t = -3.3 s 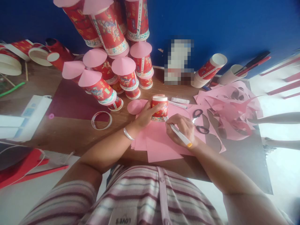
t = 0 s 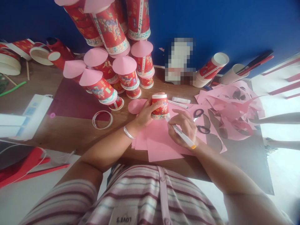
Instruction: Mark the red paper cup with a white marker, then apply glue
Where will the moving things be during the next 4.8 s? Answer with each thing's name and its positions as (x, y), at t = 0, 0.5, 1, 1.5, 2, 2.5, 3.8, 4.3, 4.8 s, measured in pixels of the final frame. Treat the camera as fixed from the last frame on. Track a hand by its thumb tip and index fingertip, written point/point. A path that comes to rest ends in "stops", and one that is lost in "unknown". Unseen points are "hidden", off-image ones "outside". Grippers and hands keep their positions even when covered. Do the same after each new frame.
left hand: (164, 100)/(165, 94) (162, 101)/(165, 100) (166, 103)/(161, 110) stops

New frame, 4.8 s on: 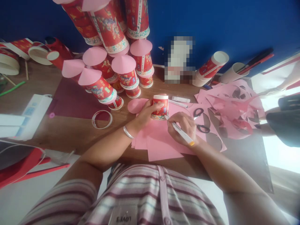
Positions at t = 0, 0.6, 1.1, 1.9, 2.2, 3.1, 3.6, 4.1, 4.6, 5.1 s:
left hand: (164, 102)/(165, 102) (163, 103)/(164, 103) (161, 109)/(164, 105) (163, 104)/(162, 105) (162, 102)/(162, 105) unknown
right hand: (171, 120)/(169, 125) (170, 121)/(169, 125) (170, 122)/(169, 127) (169, 122)/(168, 126) (170, 121)/(169, 126) (169, 123)/(167, 126) (168, 125)/(168, 129) (168, 126)/(167, 130) (170, 121)/(169, 126) (169, 121)/(168, 126)

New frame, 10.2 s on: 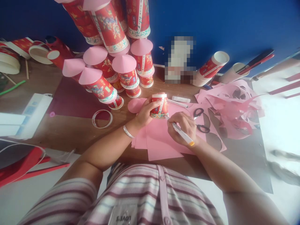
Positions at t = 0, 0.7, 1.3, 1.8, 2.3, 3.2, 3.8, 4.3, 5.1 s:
right hand: (172, 121)/(170, 126) (171, 121)/(169, 126) (169, 124)/(168, 129) (168, 126)/(167, 131) (171, 122)/(169, 126) (170, 120)/(168, 124) (170, 122)/(168, 126) (172, 122)/(170, 125) (171, 120)/(169, 124)

